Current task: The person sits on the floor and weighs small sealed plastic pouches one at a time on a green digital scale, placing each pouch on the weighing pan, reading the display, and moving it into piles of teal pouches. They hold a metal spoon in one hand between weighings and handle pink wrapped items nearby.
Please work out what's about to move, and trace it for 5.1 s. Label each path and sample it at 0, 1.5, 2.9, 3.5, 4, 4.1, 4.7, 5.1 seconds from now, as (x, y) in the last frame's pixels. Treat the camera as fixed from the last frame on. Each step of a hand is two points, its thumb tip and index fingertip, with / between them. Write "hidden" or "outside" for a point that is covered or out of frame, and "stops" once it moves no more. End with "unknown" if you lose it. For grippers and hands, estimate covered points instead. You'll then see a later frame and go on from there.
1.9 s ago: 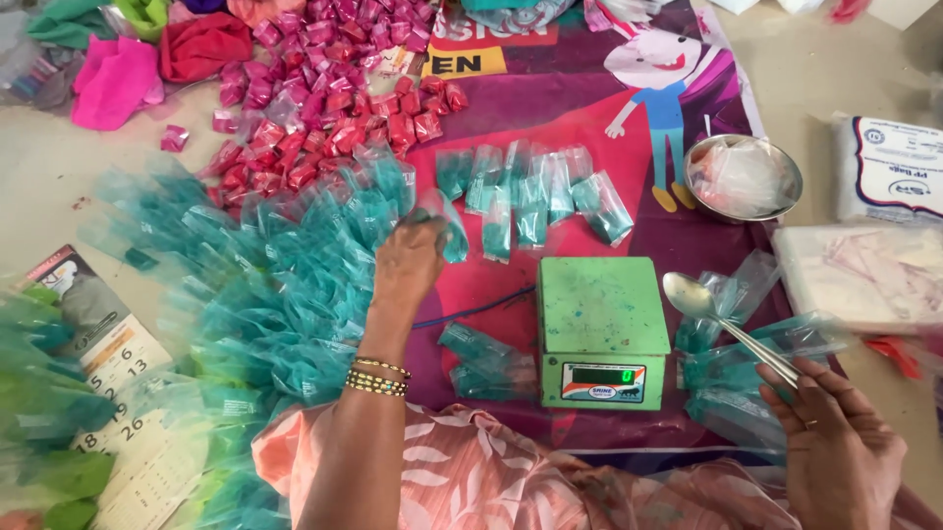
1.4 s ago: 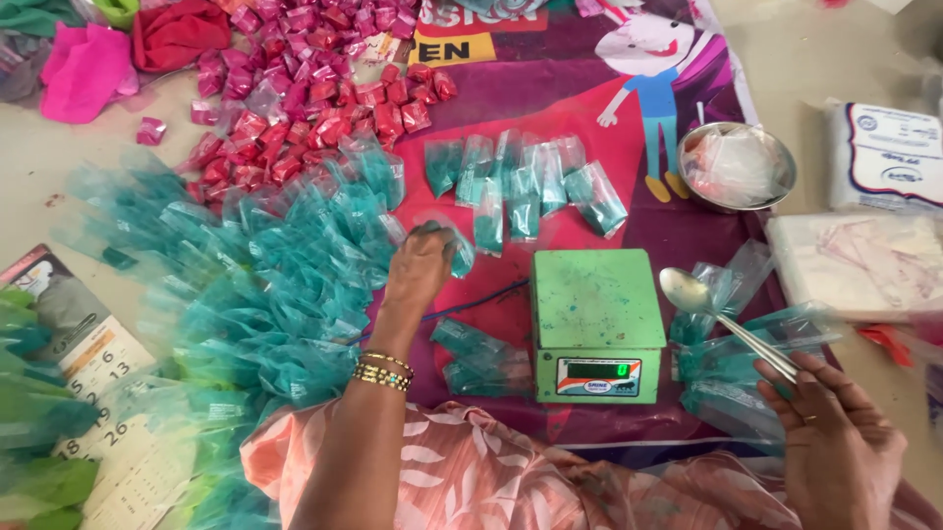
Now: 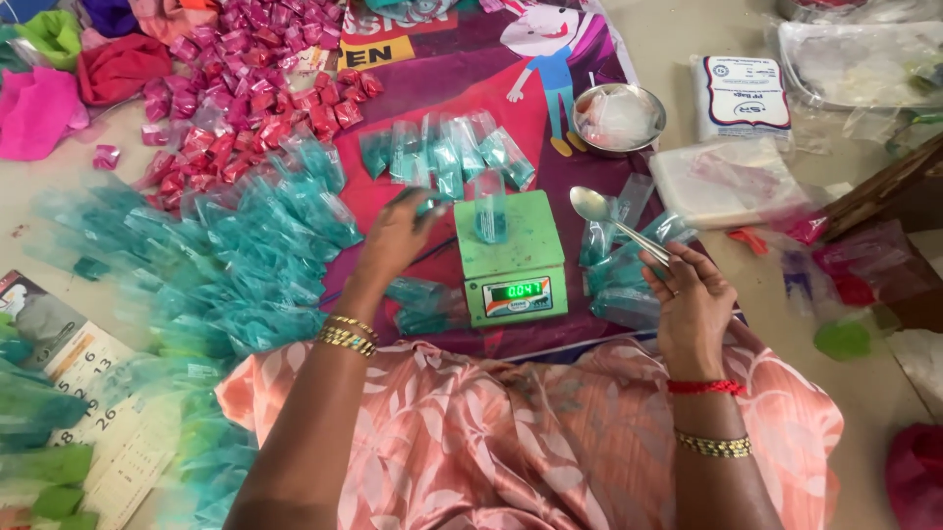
metal spoon: (619, 227) (533, 167) (635, 211) (630, 214) (634, 218) (635, 220) (646, 218) (643, 220)
small teal powder pouch: (446, 171) (446, 171) (446, 171) (429, 197) (409, 176) (411, 213) (397, 198) (409, 224)
left hand: (442, 212)/(433, 196) (449, 293)/(441, 273) (379, 207)/(378, 206) (435, 174)/(429, 167) (404, 179)/(403, 175) (407, 215)/(407, 208) (403, 205)/(399, 200) (415, 222)/(407, 219)
right hand: (678, 257)/(671, 248) (597, 169)/(592, 152) (704, 225)/(701, 225) (703, 223)/(699, 217) (704, 226)/(698, 223) (702, 230)/(696, 224) (716, 228)/(713, 219) (714, 227)/(709, 220)

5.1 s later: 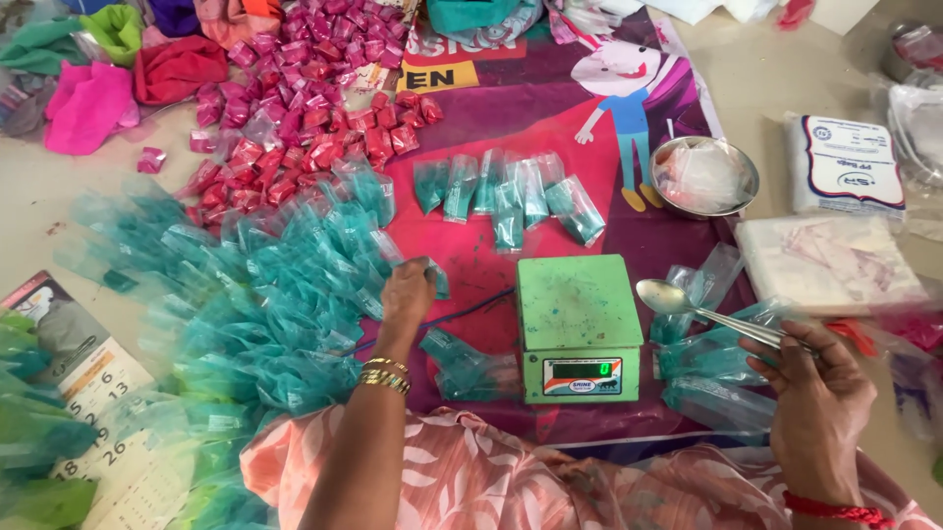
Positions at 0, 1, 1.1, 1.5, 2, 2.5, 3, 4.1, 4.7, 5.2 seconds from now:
metal spoon: (703, 314) (708, 306) (708, 304) (715, 294) (721, 290) (720, 280) (712, 273) (696, 287) (509, 359) (451, 346)
small teal powder pouch: (430, 277) (451, 259) (494, 259) (569, 274) (555, 255) stops
open teal powder pouch: (458, 356) (458, 356) (458, 356) (458, 356) (458, 356) (458, 356) (448, 336) (449, 333) (444, 327) (448, 324)
left hand: (437, 272)/(429, 267) (459, 263)/(456, 256) (493, 256)/(488, 249) (572, 282)/(562, 270) (466, 291)/(463, 275) (414, 306)/(410, 302) (418, 308)/(415, 305) (431, 315)/(414, 301) (412, 303)/(410, 308) (412, 306)/(415, 313)
right hand: (793, 338)/(785, 328) (794, 333)/(788, 321) (793, 332)/(787, 320) (798, 326)/(793, 315) (804, 332)/(802, 322) (792, 320)/(793, 310) (785, 313)/(786, 302) (779, 325)/(778, 313) (548, 372)/(539, 360) (472, 360)/(467, 347)

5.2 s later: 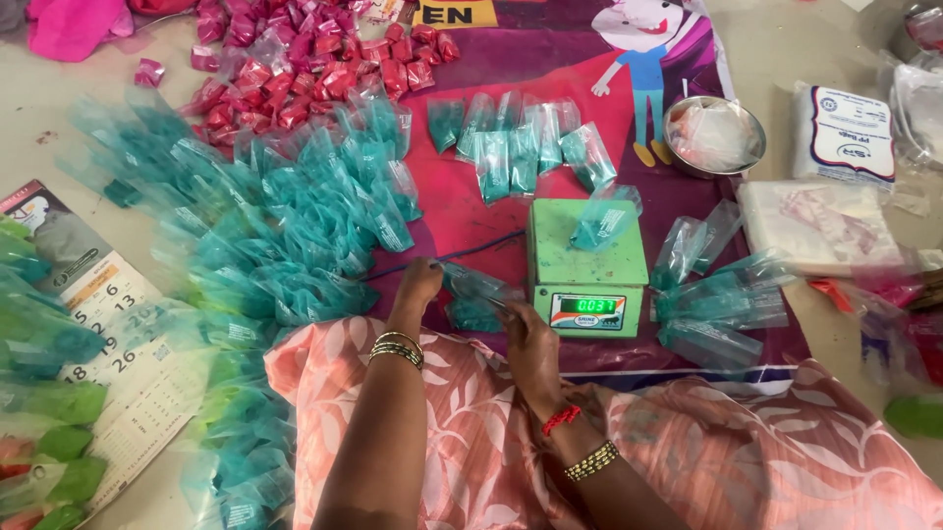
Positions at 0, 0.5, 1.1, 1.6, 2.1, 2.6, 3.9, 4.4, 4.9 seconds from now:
metal spoon: (494, 302) (489, 301) (507, 311) (557, 335) (700, 222) (680, 211) (524, 319) (494, 302) (494, 298)
right hand: (515, 316)/(509, 304) (511, 313)/(504, 301) (548, 330)/(540, 319) (618, 372)/(609, 358) (778, 257)/(766, 245) (747, 231)/(733, 218) (559, 341)/(552, 323) (515, 313)/(509, 297) (515, 312)/(508, 294)

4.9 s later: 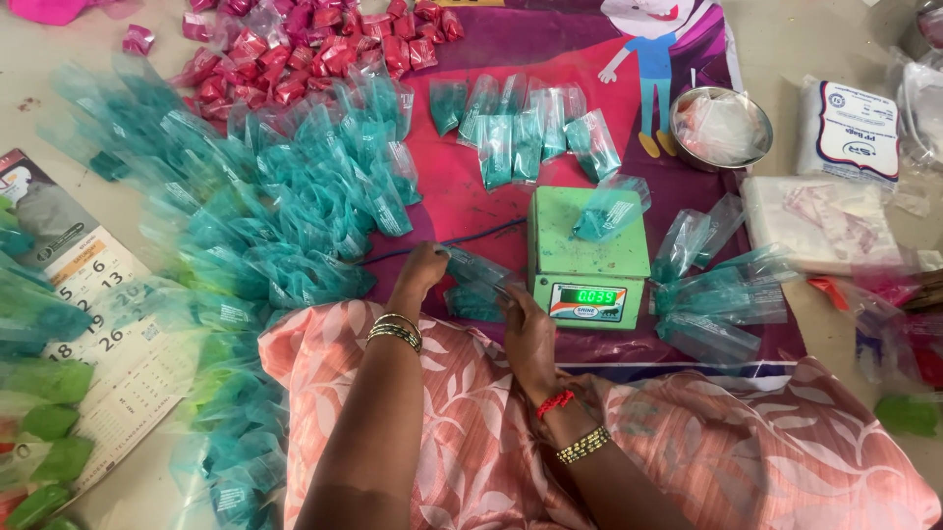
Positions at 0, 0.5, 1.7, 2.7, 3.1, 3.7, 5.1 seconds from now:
metal spoon: (495, 289) (507, 299) (690, 210) (795, 215) (782, 227) (542, 321) (748, 246)
left hand: (447, 253)/(445, 260) (448, 251)/(447, 261) (442, 254)/(443, 260) (442, 258)/(442, 260) (443, 256)/(443, 259) (446, 252)/(445, 253) (466, 117)/(468, 114)
right hand: (515, 303)/(509, 285) (541, 321)/(533, 307) (753, 245)/(739, 227) (854, 291)/(850, 270) (853, 289)/(852, 278) (586, 347)/(577, 326) (807, 300)/(797, 290)

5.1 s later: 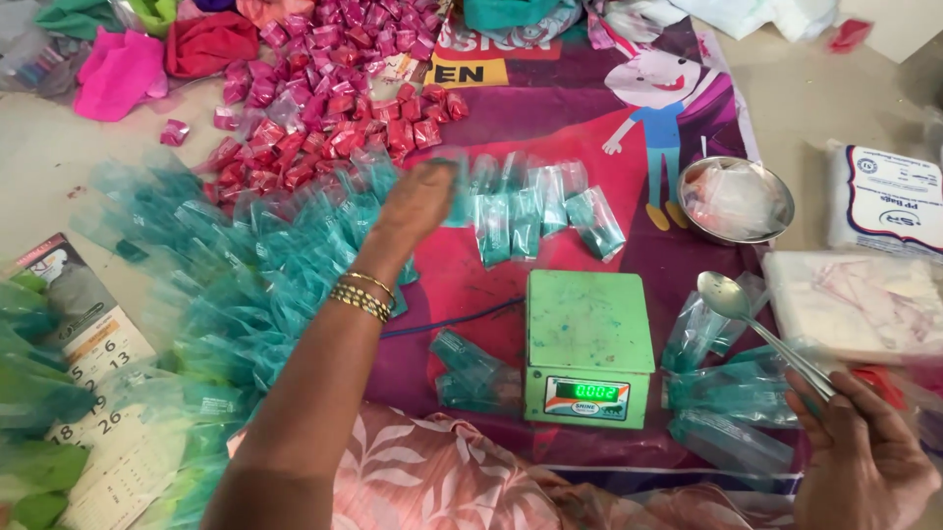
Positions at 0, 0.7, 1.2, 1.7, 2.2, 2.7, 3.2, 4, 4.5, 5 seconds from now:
metal spoon: (760, 330) (741, 329) (750, 337) (754, 347) (747, 341) (757, 346) (770, 354) (554, 403) (483, 363) (475, 340)
small teal powder pouch: (492, 230) (489, 237) (476, 228) (456, 252) (466, 277) (596, 307) (597, 293) stops
open teal powder pouch: (470, 359) (470, 359) (470, 359) (470, 359) (470, 359) (470, 359) (470, 359) (469, 330) (485, 326) (477, 313)
left hand: (448, 191)/(451, 187) (499, 210)/(489, 199) (472, 233)/(476, 216) (464, 250)/(461, 244) (478, 270)/(472, 265) (602, 293)/(595, 286) (492, 329)/(490, 317) (439, 330)/(432, 327) (447, 304)/(441, 313) (445, 295)/(452, 303)
right hand: (838, 402)/(826, 387) (822, 392)/(811, 381) (831, 397)/(818, 388) (836, 406)/(823, 396) (832, 401)/(823, 386) (829, 401)/(819, 383) (840, 418)/(828, 396) (610, 431)/(599, 414) (511, 387)/(507, 368) (521, 362)/(513, 350)

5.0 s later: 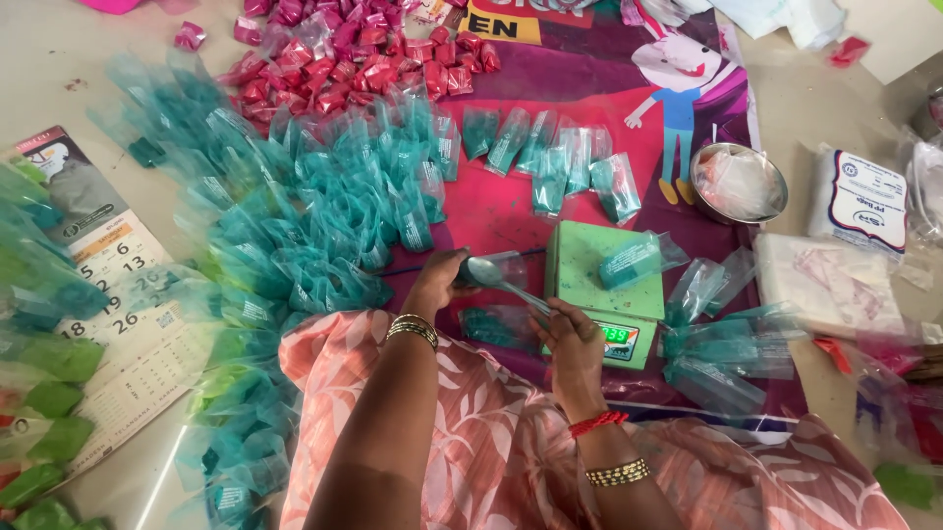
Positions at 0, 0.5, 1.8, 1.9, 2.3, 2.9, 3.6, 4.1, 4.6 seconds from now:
metal spoon: (511, 289) (525, 295) (585, 307) (619, 292) (730, 253) (702, 245) (702, 259) (728, 250) (737, 259)
open teal powder pouch: (489, 271) (490, 267) (495, 272) (490, 273) (489, 272) (488, 273) (481, 285) (479, 298) (476, 298)
left hand: (466, 249)/(471, 258) (471, 247)/(478, 240) (471, 259)/(480, 258) (470, 259)/(478, 258) (468, 257)/(476, 257) (468, 257)/(475, 258) (469, 261)/(470, 263) (470, 270)/(473, 270) (464, 269)/(461, 272)
right hand: (555, 312)/(546, 301) (549, 336)/(543, 305) (654, 342)/(645, 331) (690, 336)/(681, 323) (808, 290)/(797, 279) (746, 264)/(731, 247) (761, 296)/(754, 277) (789, 306)/(785, 294) (798, 305)/(794, 288)

